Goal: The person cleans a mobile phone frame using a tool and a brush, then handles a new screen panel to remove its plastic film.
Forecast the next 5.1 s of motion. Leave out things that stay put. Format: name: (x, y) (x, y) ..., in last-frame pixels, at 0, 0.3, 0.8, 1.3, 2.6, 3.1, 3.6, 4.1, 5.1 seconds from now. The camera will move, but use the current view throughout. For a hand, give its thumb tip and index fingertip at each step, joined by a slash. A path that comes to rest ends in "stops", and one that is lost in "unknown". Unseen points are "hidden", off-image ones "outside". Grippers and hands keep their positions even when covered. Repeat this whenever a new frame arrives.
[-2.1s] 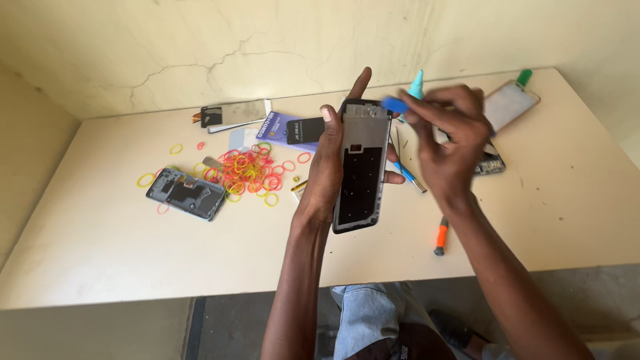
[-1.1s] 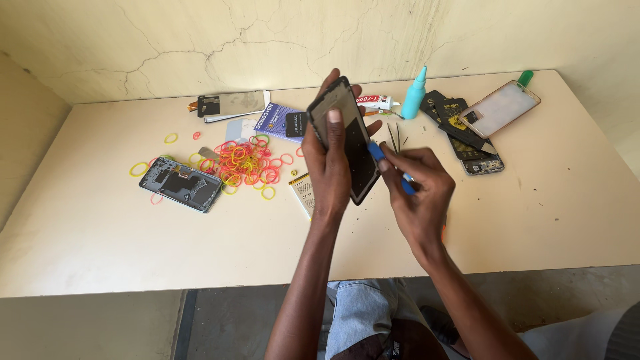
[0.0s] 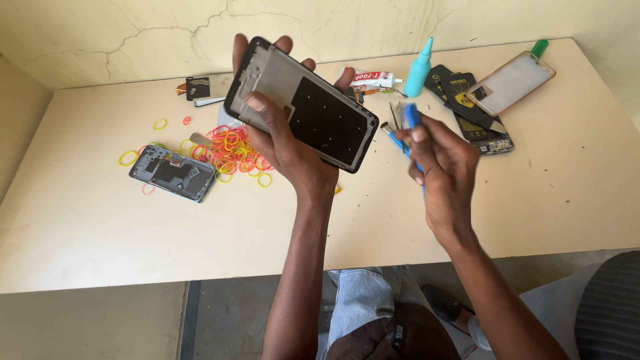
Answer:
black and silver phone frame: (302, 108) (331, 119) (355, 170) (363, 172) (352, 160) (354, 148) (341, 136) (337, 137) (322, 126)
blue toothbrush: (417, 155) (426, 136) (436, 125) (431, 137) (389, 127) (366, 231) (395, 99) (389, 107) (386, 219)
left hand: (252, 105)/(245, 55) (194, 140)/(255, 50) (377, 142)/(379, 89) (383, 146)/(380, 87) (310, 90)/(376, 74) (319, 77)/(371, 52) (307, 66)/(356, 43) (299, 64)/(348, 41) (272, 59)/(324, 28)
right hand: (407, 140)/(404, 119) (381, 119)/(378, 91) (414, 111)/(406, 92) (417, 129)/(408, 116) (423, 140)/(400, 123) (397, 205)/(362, 211) (416, 128)/(385, 117) (428, 128)/(393, 116) (427, 214)/(380, 210)

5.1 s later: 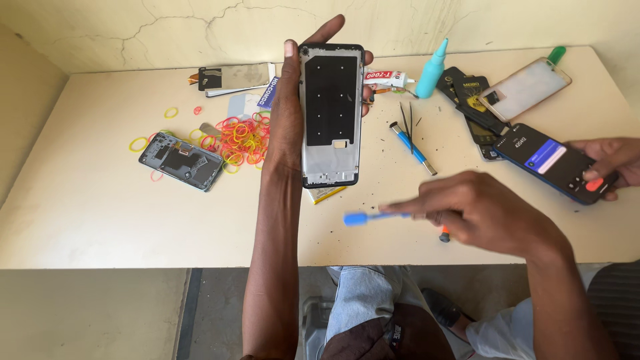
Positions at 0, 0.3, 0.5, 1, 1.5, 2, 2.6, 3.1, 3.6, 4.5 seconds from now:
black and silver phone frame: (331, 115) (354, 122) (354, 119) (335, 103) (313, 83) (332, 115) (341, 128) (326, 123) (347, 132) (358, 147)
blue toothbrush: (390, 214) (377, 93) (394, 94) (395, 138) (374, 171) (374, 132) (390, 103) (407, 144) (392, 189) (392, 189)
black tweezers: (408, 125) (408, 125) (408, 125) (408, 125) (408, 125) (408, 125) (408, 125) (408, 125) (408, 125) (390, 122)
left hand: (284, 41)/(338, 13) (307, 51)/(357, 19) (308, 57)/(345, 16) (271, 50)/(314, 17) (236, 45)/(282, 14) (295, 37)/(348, 16) (314, 53)/(363, 34) (291, 66)/(338, 62) (331, 82)/(366, 71) (352, 97)/(385, 100)
right hand: (432, 210)/(385, 204) (411, 103)/(385, 71) (413, 103)/(390, 76) (423, 153)/(397, 115) (406, 175)/(381, 157) (403, 120)/(371, 123) (406, 112)/(394, 98) (413, 149)/(404, 134) (412, 107)/(399, 98) (374, 130)/(379, 125)

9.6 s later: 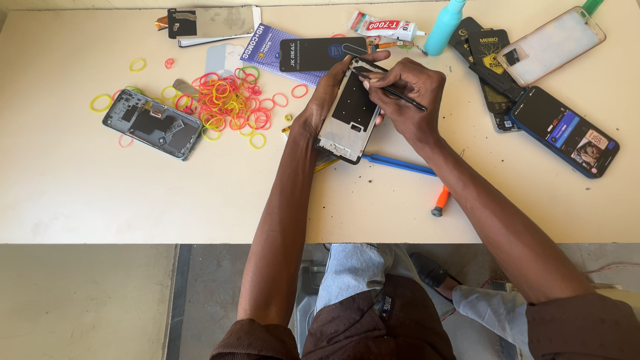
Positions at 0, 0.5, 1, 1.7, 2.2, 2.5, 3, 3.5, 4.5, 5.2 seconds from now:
black and silver phone frame: (352, 111) (352, 111) (352, 109) (352, 112) (352, 110) (353, 110) (352, 110) (348, 96) (353, 110) (351, 105)
black tweezers: (393, 91) (394, 94) (395, 90) (399, 95) (393, 93) (394, 92) (400, 84) (414, 87) hidden (401, 102)
left hand: (348, 53)/(386, 54) (350, 53)/(387, 53) (349, 52)/(387, 53) (348, 52)/(387, 52) (347, 51)/(385, 50) (349, 51)/(388, 48) (347, 47)/(387, 45) (329, 36)/(376, 44) (320, 43)/(381, 47) (326, 49)/(372, 49)
right hand: (370, 84)/(375, 89) (372, 85)/(380, 91) (373, 81)/(381, 86) (373, 90)/(381, 94) (373, 84)/(384, 90) (372, 86)/(379, 90) (376, 77)/(386, 83) (397, 80)/(392, 71) (367, 94)/(366, 71) (430, 43)/(458, 23)

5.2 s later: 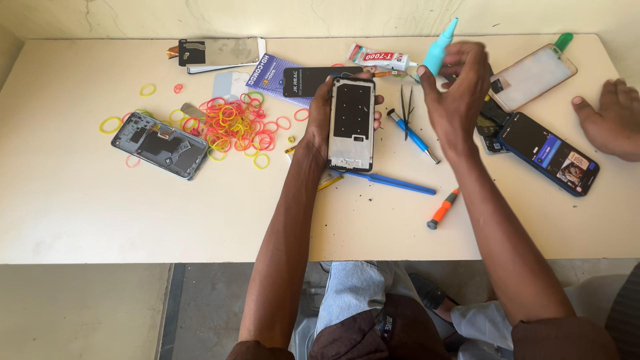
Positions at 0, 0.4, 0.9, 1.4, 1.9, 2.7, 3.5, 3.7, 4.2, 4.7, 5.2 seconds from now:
turquoise squeeze bottle: (437, 53) (408, 74) (374, 107) (396, 84) (384, 60) (443, 69) (436, 92) stops
blue and metal double-ended brush: (413, 136) (413, 136) (413, 136) (413, 136) (413, 136) (413, 136) (413, 136) (404, 136) (428, 114) (349, 146) (327, 163)
left hand: (329, 74)/(371, 75) (320, 71)/(360, 61) (330, 79)/(364, 67) (326, 80)/(361, 66) (330, 79)/(366, 67) (322, 76)/(358, 68) (323, 72)/(360, 61) (323, 73)/(360, 63) (329, 74)/(368, 70) (341, 83)/(368, 85) (344, 83)/(372, 84)
right hand: (422, 71)/(447, 54) (399, 90)/(405, 55) (380, 110)/(363, 90) (400, 95)/(390, 70) (388, 63)/(388, 43) (463, 64)/(445, 73) (406, 151)/(427, 136) (414, 146)/(417, 145) (441, 98)/(419, 108) (349, 150)/(346, 143) (336, 156)/(329, 147)

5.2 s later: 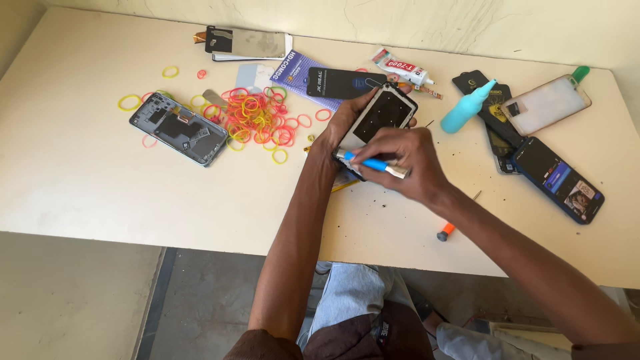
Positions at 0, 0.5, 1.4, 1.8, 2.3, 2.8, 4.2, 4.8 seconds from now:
black and silver phone frame: (376, 124) (368, 135) (377, 135) (382, 135) (390, 117) (381, 101) (394, 111) (408, 112)
blue and metal double-ended brush: (372, 163) (384, 145) (429, 94) (424, 103) (451, 86) (486, 94) (464, 120) (413, 151)
left hand: (371, 88)/(398, 92) (373, 89)/(401, 91) (378, 91)/(406, 105) (376, 85)/(404, 99) (366, 69)/(396, 48) (334, 58)/(374, 26) (385, 81)/(415, 58) (396, 83)/(421, 66)
right hand: (362, 158)/(358, 149) (376, 147)/(377, 140) (406, 104)/(405, 98) (403, 103)/(405, 91) (421, 80)/(428, 75) (459, 81)/(457, 78) (436, 125)/(438, 116) (393, 139)/(399, 130)

